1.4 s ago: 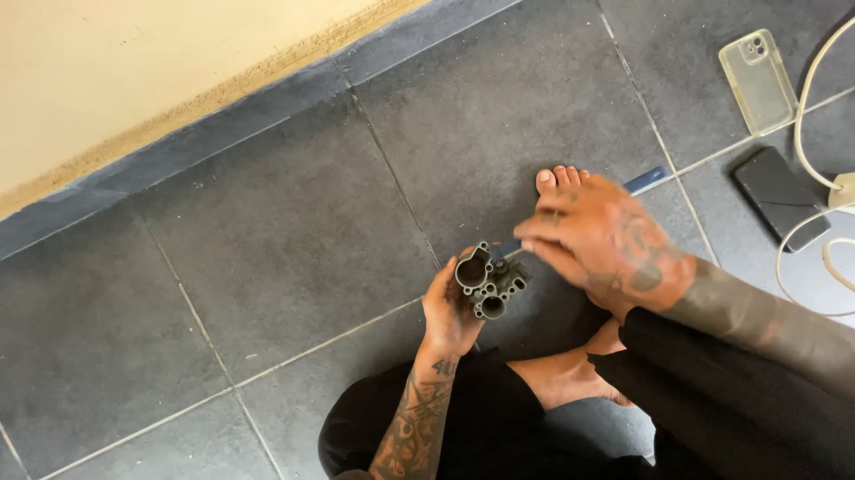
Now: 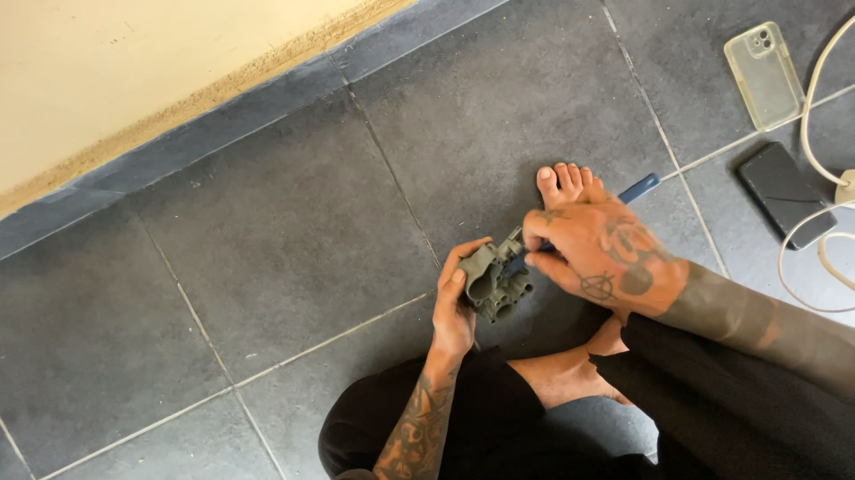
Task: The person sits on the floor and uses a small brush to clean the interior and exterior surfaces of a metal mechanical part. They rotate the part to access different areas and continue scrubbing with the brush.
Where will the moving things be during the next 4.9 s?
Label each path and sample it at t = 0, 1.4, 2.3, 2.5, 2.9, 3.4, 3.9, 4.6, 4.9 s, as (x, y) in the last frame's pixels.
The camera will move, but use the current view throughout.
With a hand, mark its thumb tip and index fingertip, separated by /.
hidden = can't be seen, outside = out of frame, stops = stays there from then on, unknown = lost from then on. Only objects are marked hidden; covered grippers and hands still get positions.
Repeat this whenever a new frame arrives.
gray metal carburetor body: (493, 279) (495, 277) (467, 271) (468, 272) (484, 278) (474, 274) (480, 272) (484, 263) (486, 266)
dark blue toothbrush: (542, 248) (526, 271) (550, 286) (528, 278) (527, 286) (542, 264) (534, 260) (543, 254) (541, 254)
left hand: (459, 268)/(487, 238) (472, 278)/(477, 234) (430, 273)/(455, 232) (434, 278)/(458, 232) (453, 281)/(479, 249) (431, 264)/(493, 243) (462, 267)/(502, 245) (467, 269)/(499, 258) (475, 279)/(490, 235)
right hand: (522, 269)/(545, 241) (523, 273)/(540, 248) (557, 283)/(582, 290) (540, 271)/(553, 283) (539, 282)/(560, 286) (531, 278)/(527, 272) (522, 274)/(517, 254) (532, 265)/(527, 255) (533, 265)/(531, 260)

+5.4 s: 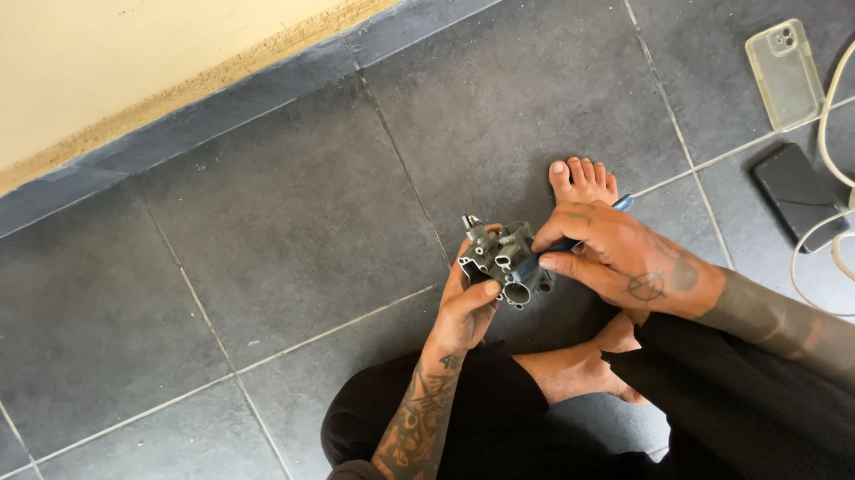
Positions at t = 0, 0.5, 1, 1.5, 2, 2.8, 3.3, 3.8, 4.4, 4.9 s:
gray metal carburetor body: (502, 260) (492, 274) (487, 278) (472, 296) (472, 299) (511, 310) (507, 314) (513, 317) (513, 284) (510, 280)
dark blue toothbrush: (558, 247) (566, 239) (566, 248) (546, 263) (556, 256) (588, 271) (571, 242) (572, 254) (560, 229) (560, 222)
left hand: (496, 286)/(498, 227) (466, 278)/(499, 237) (443, 264)/(502, 243) (442, 257)/(515, 269) (441, 265)/(505, 265) (496, 306)/(527, 262) (486, 296)/(518, 264) (499, 311)/(519, 271) (543, 310)/(507, 263) (540, 295)/(503, 261)
right hand: (538, 264)/(532, 255) (545, 256)/(543, 249) (546, 263)/(539, 256) (528, 281)/(525, 276) (543, 271)/(534, 260) (555, 291)/(545, 290) (550, 261)/(542, 245) (552, 271)/(546, 259) (576, 232)/(567, 216) (571, 222)/(570, 216)

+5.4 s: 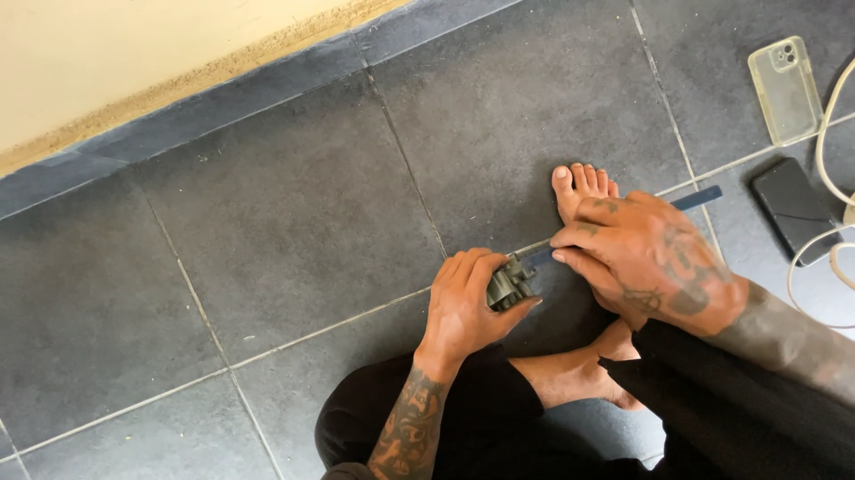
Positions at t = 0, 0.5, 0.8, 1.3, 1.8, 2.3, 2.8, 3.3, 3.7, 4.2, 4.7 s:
gray metal carburetor body: (509, 284) (510, 282) (512, 282) (509, 284) (515, 295) (528, 299) (480, 330) outside outside (446, 346) (463, 234)
dark blue toothbrush: (545, 256) (546, 251) (547, 252) (545, 259) (602, 232) (645, 238) (724, 262) outside hidden (463, 339) (487, 207)
left hand: (540, 296)/(504, 263) (540, 295)/(505, 262) (539, 296)/(505, 264) (539, 297)/(507, 264) (527, 312)/(504, 263) (507, 289)/(517, 259) (449, 322)/(458, 288) outside outside (453, 372)/(399, 300) (475, 226)/(438, 207)
right hand: (556, 252)/(557, 247) (558, 248)/(558, 243) (562, 252)/(561, 242) (558, 256)/(559, 249) (578, 246)/(571, 238) (617, 253)/(611, 243) (673, 288)/(674, 268) outside unknown

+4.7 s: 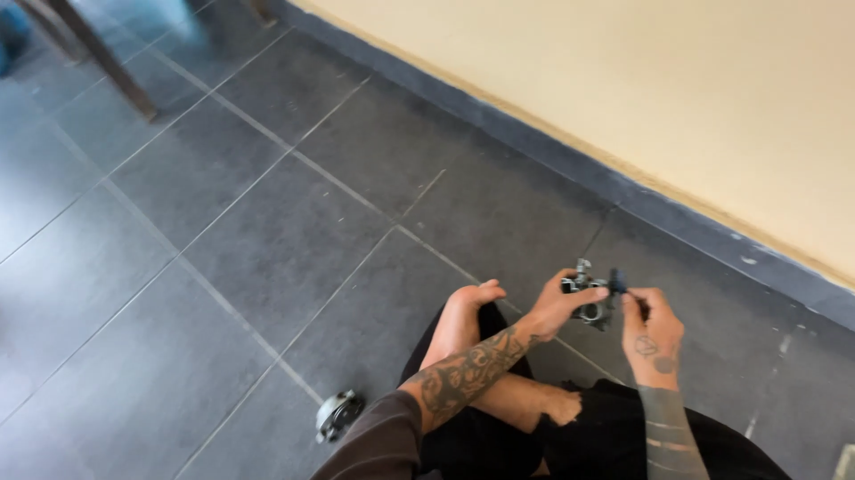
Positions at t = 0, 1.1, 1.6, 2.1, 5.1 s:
gray metal carburetor body: (588, 295) (571, 289) (574, 295) stops
dark blue toothbrush: (623, 288) (595, 309) (603, 309) (611, 303) (599, 305)
left hand: (606, 290)/(589, 275) (578, 267)/(566, 271) (586, 280)/(572, 278) (592, 288)/(577, 284) (589, 283)/(589, 287)
right hand: (631, 295)/(631, 292) (597, 314)/(601, 310) (600, 316)/(606, 314) (608, 310)/(611, 304) (600, 314)/(609, 303)

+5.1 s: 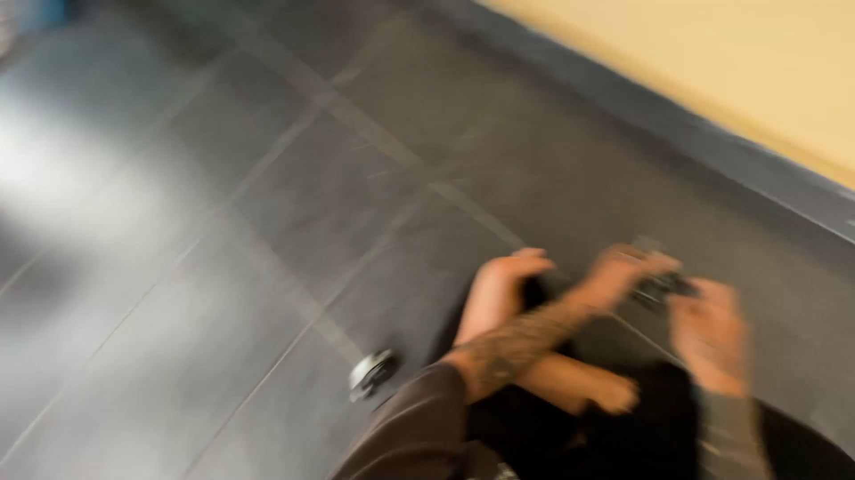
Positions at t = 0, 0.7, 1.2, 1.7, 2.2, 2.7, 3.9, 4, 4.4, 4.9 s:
gray metal carburetor body: (652, 276) (639, 278) (634, 273) (633, 276) (619, 264) (624, 271) (623, 267) (623, 274) (637, 271) (635, 273)
dark blue toothbrush: (681, 287) (700, 279) (699, 286) (702, 285) (694, 283) (691, 279) (682, 286) (683, 283) (688, 282) (691, 281)
left hand: (676, 264)/(672, 267) (651, 253)/(647, 262) (648, 242)/(652, 256) (648, 248)/(645, 257) (626, 252)/(628, 247) (644, 248)/(639, 256) (637, 250)/(631, 249) (636, 257)/(634, 254) (648, 254)/(646, 255) (645, 255)/(652, 258)
right hand: (681, 298)/(694, 285) (699, 290)/(707, 278) (699, 297)/(704, 285) (696, 299)/(702, 283) (680, 298)/(681, 296) (685, 292)/(692, 279) (682, 305)/(681, 281) (682, 305)/(684, 278) (684, 304)/(687, 282) (689, 294)/(693, 281)

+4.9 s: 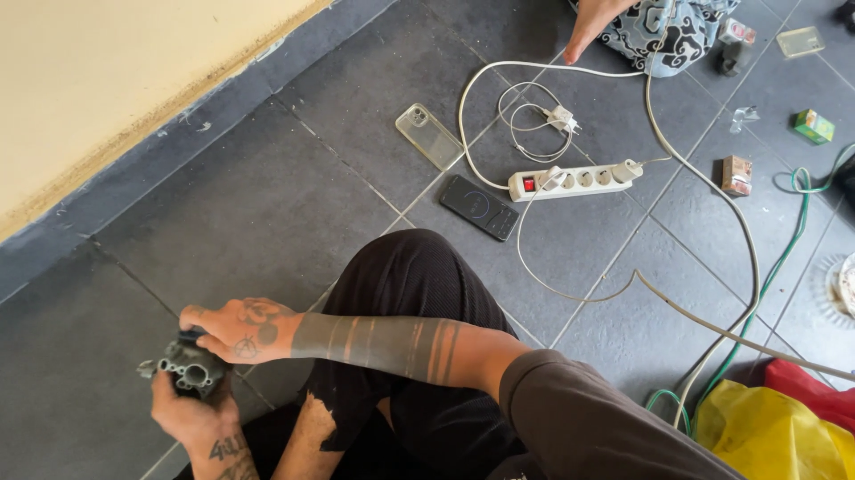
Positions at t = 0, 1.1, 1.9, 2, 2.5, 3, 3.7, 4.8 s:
gray metal carburetor body: (191, 368) (211, 363) (215, 350) (196, 358) (214, 364) (211, 356) (197, 356) (214, 361)
dark blue toothbrush: (192, 335) (192, 327) (210, 336) (209, 340) (197, 325) (220, 335) (207, 333) (198, 329)
left hand: (163, 365)/(177, 346) (179, 356)/(187, 343) (190, 344)/(191, 340) (190, 344)/(193, 339) (179, 353)/(189, 360) (180, 354)/(182, 348) (164, 355)/(174, 358) (182, 355)/(186, 351)
right hand: (207, 340)/(196, 328) (207, 331)/(199, 319) (219, 338)/(208, 324) (219, 339)/(206, 324) (206, 333)/(195, 319) (222, 340)/(210, 324) (210, 339)/(196, 325) (204, 320)/(198, 318)

